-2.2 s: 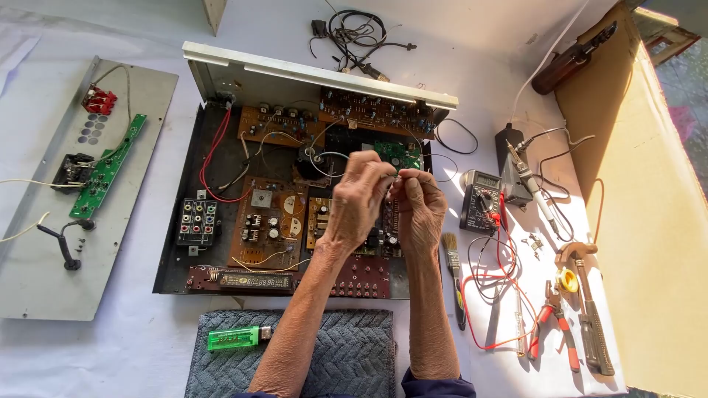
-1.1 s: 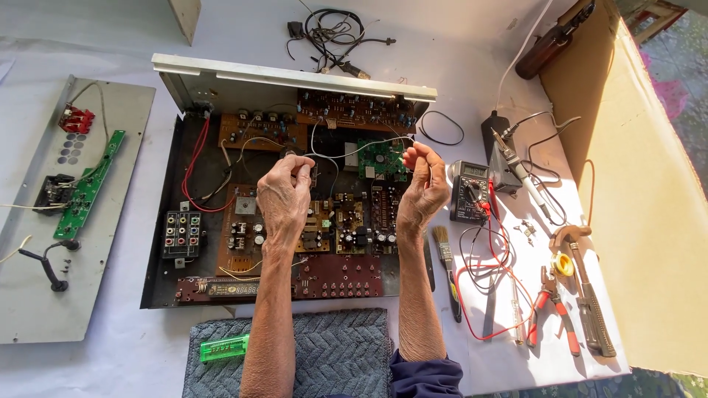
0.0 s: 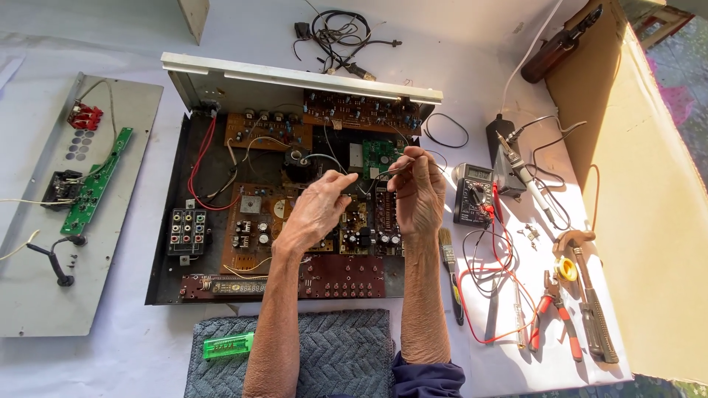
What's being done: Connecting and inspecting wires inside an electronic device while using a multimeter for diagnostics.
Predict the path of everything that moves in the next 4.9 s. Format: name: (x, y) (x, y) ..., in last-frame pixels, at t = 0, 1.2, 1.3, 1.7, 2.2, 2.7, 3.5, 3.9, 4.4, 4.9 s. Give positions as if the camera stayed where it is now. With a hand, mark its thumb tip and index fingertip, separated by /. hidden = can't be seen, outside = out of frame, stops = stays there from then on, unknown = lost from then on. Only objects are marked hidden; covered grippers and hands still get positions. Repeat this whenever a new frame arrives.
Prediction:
short grey wire: (382, 175) (342, 167) (343, 167) (345, 168) hidden hidden (354, 166) (361, 169) (367, 153) (350, 126)
left hand: (349, 199)/(358, 178) (332, 178)/(339, 173) (333, 176)/(340, 170) (335, 177)/(336, 179) (338, 180)/(339, 183) (333, 175)/(335, 177) (337, 163)/(339, 168) (337, 162)/(341, 154) (345, 172)/(352, 169) (320, 165)/(333, 163)
right hand: (426, 160)/(411, 151) (363, 162)/(352, 154) (364, 163)/(353, 155) (359, 167)/(360, 149) (414, 157)/(418, 144) (413, 158)/(412, 146) (377, 161)/(370, 157) (392, 160)/(385, 157) (376, 165)/(372, 155) (341, 177)/(342, 175)

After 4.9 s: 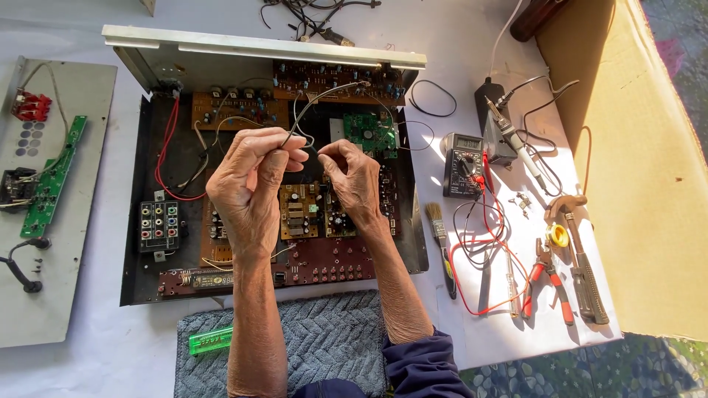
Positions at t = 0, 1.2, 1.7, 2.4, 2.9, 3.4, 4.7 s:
short grey wire: (315, 98) (347, 167) (350, 164) (356, 175) (348, 174) (346, 173) (342, 175)
dark brown circuit board with capacitors: (374, 197) (374, 197) (374, 197) (398, 205) (388, 203) (388, 204) (383, 185)
left hand: (285, 146)/(300, 142) (321, 163)/(326, 170) (320, 163)/(325, 169) (328, 178)/(332, 183) (325, 184)/(329, 186) stops
right hand: (319, 156)/(320, 154) (348, 226)/(349, 204) (401, 189)/(400, 182) (373, 233)/(378, 215) (376, 226)/(380, 217) (386, 228)/(389, 218) (350, 226)/(354, 207)

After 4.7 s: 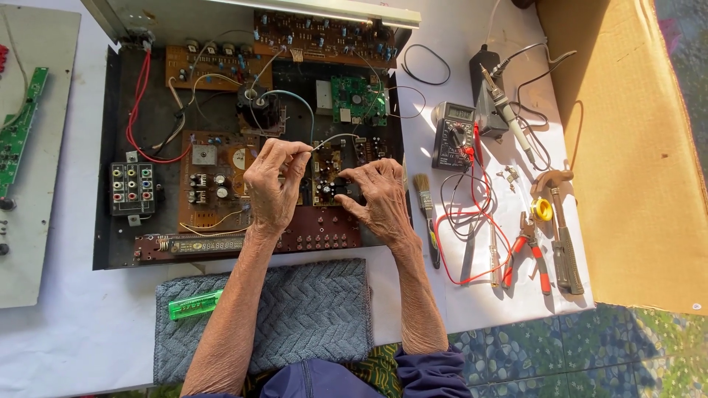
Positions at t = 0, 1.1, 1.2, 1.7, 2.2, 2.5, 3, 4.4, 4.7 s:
short grey wire: (327, 139) (320, 134) (319, 134) (310, 134) (266, 113) (263, 112) (260, 112) (287, 118) (286, 117)
left hand: (306, 149)/(310, 152) (297, 146)/(302, 147) (297, 145)/(300, 147) (285, 150)/(289, 148) (242, 149)/(248, 145) (241, 148)/(246, 146) (237, 147)/(243, 144) (265, 142)/(270, 142) (265, 142)/(269, 140)

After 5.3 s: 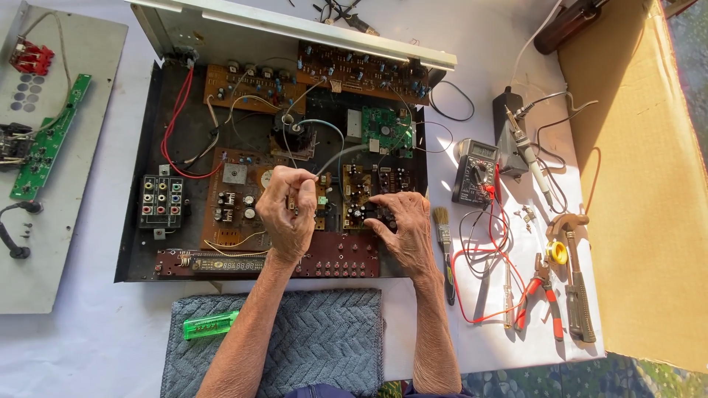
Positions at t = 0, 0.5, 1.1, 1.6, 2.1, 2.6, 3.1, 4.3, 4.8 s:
short grey wire: (335, 157) (347, 184) (365, 195) (368, 204) (372, 203) (367, 192) (360, 181) (319, 160) (302, 158)
left hand: (307, 177)/(315, 180) (320, 180)/(318, 203) (345, 185)/(337, 203) (356, 194)/(344, 205) (368, 199)/(364, 203) (354, 193)/(353, 196) (348, 186)/(349, 190) (306, 172)/(309, 169) (285, 165)/(286, 164)
right hand: (364, 219)/(370, 200) (366, 221)/(372, 201) (394, 207)/(396, 191) (385, 208)/(382, 204) (379, 206)/(378, 204) (405, 203)/(403, 197) (401, 211)/(402, 194) (375, 219)/(375, 208) (364, 220)/(365, 211)

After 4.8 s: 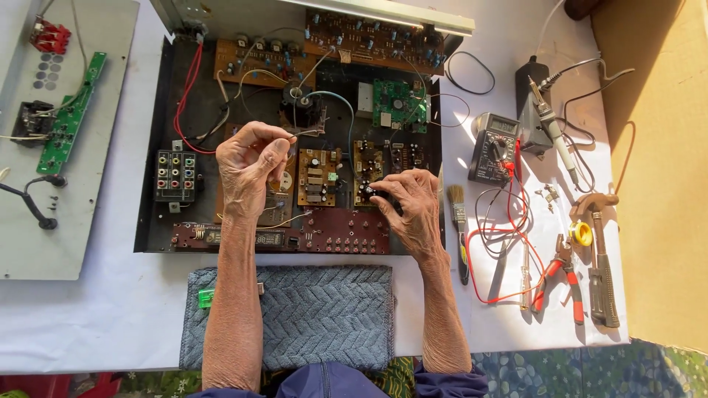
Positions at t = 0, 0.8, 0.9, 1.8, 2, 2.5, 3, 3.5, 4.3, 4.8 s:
short grey wire: (306, 132) (316, 136) (313, 140) (284, 140) (275, 132) (239, 115) (214, 129) (299, 155) (298, 168) hidden
left hand: (289, 139)/(290, 137) (301, 140)/(301, 138) (302, 141)/(300, 139) (272, 141)/(270, 144) (259, 131)/(259, 136) (226, 119)/(227, 123) (191, 121)/(198, 119) (289, 152)/(285, 153) (282, 172)/(278, 174) (282, 174)/(278, 175)
right hand: (372, 196)/(372, 187) (318, 203)/(327, 166) (308, 204)/(313, 162) (306, 204)/(315, 167) (307, 200)/(317, 165) (323, 186)/(325, 167) (326, 185)/(326, 168) (336, 181)/(336, 166) (338, 179)/(337, 165) (332, 186)/(331, 184)

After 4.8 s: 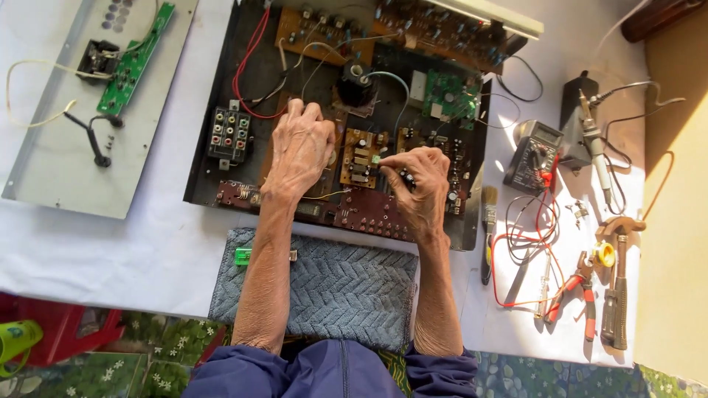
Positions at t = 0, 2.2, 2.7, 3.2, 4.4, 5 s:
green lighter: (263, 256) (263, 256) (263, 256) (263, 256) (360, 180) (377, 142)
white glue stick: hidden hidden hidden (400, 228) (413, 173) (423, 137)
right hand: (382, 166)/(382, 163) (604, 310)/(601, 311) (637, 306)/(637, 306) (407, 236)/(403, 223) (381, 185)/(388, 179) (430, 145)/(415, 123)

